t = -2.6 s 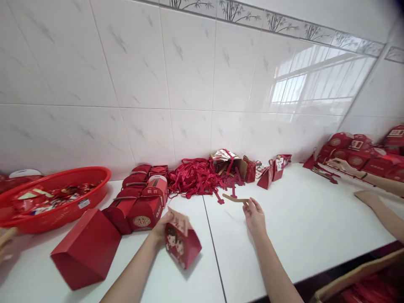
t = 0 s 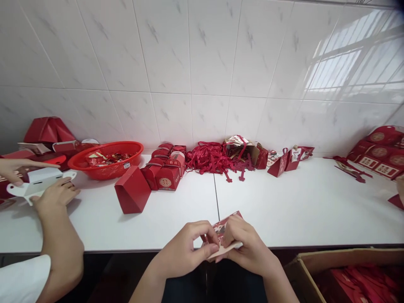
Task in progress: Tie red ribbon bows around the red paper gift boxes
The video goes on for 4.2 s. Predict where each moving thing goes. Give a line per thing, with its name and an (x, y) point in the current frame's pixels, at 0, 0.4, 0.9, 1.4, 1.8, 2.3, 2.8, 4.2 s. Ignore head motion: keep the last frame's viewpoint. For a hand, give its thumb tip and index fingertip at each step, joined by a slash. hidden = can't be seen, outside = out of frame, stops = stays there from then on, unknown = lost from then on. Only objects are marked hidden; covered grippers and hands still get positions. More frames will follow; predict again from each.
red gift box with cartoon couple print: (225, 234) (224, 233) (230, 228) (235, 230) (221, 243) (227, 235) (225, 233) (226, 221)
gold handle strap: hidden hidden (219, 223) (221, 226) (201, 219) (210, 238) (212, 241) (216, 246)
left hand: (219, 246)/(221, 251) (209, 242)/(211, 249) (208, 227)/(206, 225) (212, 235)/(211, 241) (196, 208)/(197, 205) (218, 229)/(220, 223) (222, 233)/(222, 231) (214, 246)/(226, 231)
right hand: (214, 255)/(227, 252) (208, 251)/(219, 250) (233, 216)/(242, 220) (239, 216)/(247, 219) (220, 244)/(232, 239) (222, 240)/(234, 238) (221, 237)/(229, 235) (224, 231)/(226, 227)

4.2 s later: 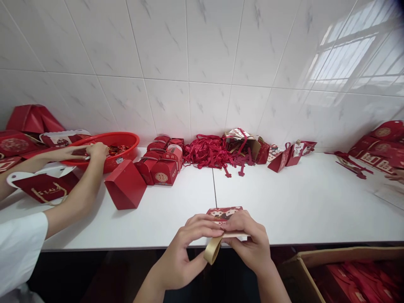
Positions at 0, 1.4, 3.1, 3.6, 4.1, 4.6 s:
red gift box with cartoon couple print: (224, 223) (217, 251) (292, 171) stops
gold handle strap: (213, 250) (208, 246) (295, 157) stops
plain red wedge-shaped gift box: (126, 185) (126, 185) hidden (131, 188) (193, 200) hidden
left hand: (211, 251)/(224, 237) (210, 246)/(207, 226) unknown
right hand: (222, 235)/(224, 231) (212, 243)/(212, 236) (244, 212)/(246, 204) (243, 213)/(245, 205) (241, 163)/(245, 158) (233, 135)/(236, 134)

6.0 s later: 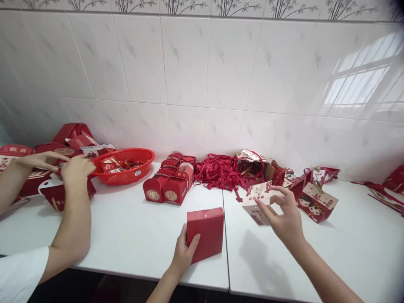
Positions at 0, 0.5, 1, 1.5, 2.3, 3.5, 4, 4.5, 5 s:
white printed decorative card: (260, 202) (211, 223) (207, 232) (209, 234) (208, 233) (207, 232) (208, 230) stops
dark red handle strap: hidden hidden hidden hidden hidden hidden hidden (255, 182) (260, 201)
left hand: (197, 233)/(197, 226) (199, 237)/(198, 226) (195, 222)/(193, 212) (201, 222)/(202, 223) (202, 222)/(202, 225) (204, 224)/(203, 230) unknown
right hand: (261, 200)/(268, 192) (216, 223)/(218, 216) (211, 222)/(214, 219) (211, 223)/(213, 217) (212, 220)/(216, 220) (262, 193)/(259, 190) (255, 183)/(254, 176) (255, 185)/(255, 179) (257, 201)/(256, 197)

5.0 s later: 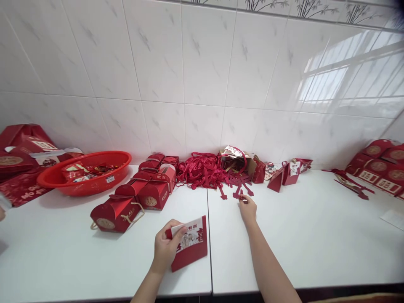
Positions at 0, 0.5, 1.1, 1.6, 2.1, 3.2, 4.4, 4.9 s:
plain red wedge-shaped gift box: (189, 243) (191, 261) (204, 274) (191, 277) (186, 288) (200, 295) outside outside
white printed decorative card: (189, 234) (195, 248) (213, 263) (215, 265) (214, 272) (218, 283) outside outside
dark red handle strap: (243, 197) (242, 219) outside outside outside outside (203, 280) (212, 282)
left hand: (185, 226)/(183, 232) (192, 241)/(191, 246) (209, 270)/(212, 272) (211, 275)/(216, 277) (217, 276)/(220, 275) (216, 296)/(219, 294) (186, 267)/(202, 266) (198, 282)/(209, 271)
right hand: (240, 198)/(239, 194) (242, 232)/(243, 220) (239, 298)/(246, 264) (231, 285)/(239, 268) (234, 279)/(239, 271) (238, 291)/outside outside outside

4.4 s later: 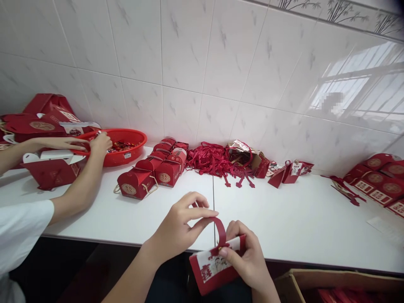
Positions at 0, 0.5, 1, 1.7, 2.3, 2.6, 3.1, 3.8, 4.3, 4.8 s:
plain red wedge-shaped gift box: (217, 267) (215, 266) (213, 264) (220, 252) (217, 232) (216, 231) (203, 221) (207, 225) (206, 232) (206, 232)
white printed decorative card: (216, 261) (216, 259) (216, 257) (211, 244) (224, 237) (222, 236) (211, 225) (210, 223) (203, 229) (205, 234)
dark red handle strap: (219, 226) (225, 227) (227, 234) (236, 241) (237, 261) (235, 261) (224, 241) (222, 232) (217, 222) (213, 214)
left hand: (208, 215)/(221, 214) (217, 224)/(225, 220) (218, 230)/(228, 227) (224, 257)/(233, 238) (222, 255)/(223, 251) (218, 248)/(222, 248) (205, 232)/(214, 235) (206, 232)/(210, 235) (207, 223)/(207, 223) (194, 223)/(190, 207)
right hand: (220, 248)/(231, 248) (222, 247)/(231, 244) (223, 244)/(229, 242) (226, 240)/(234, 241) (232, 252)/(235, 248) (228, 248)/(233, 244) (220, 237)/(217, 231) (219, 233)/(216, 234) (215, 225)/(210, 226) (221, 240)/(225, 220)

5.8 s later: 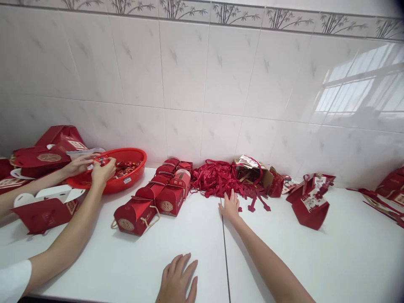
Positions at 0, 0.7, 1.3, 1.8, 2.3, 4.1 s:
long red satin ribbon: (226, 194) (201, 219) (200, 261) (200, 274) (202, 275) outside
rounded red gift box with rope handles: (135, 216) (135, 216) (135, 216) (135, 216) (135, 216) (188, 284)
left hand: (192, 277)/(198, 263) (191, 275)/(189, 248) (188, 285)/(208, 266) (195, 294)/(200, 298) (175, 261)/(181, 255) outside/(171, 258)
right hand: (221, 206)/(225, 195) (207, 248)/(198, 236) unknown

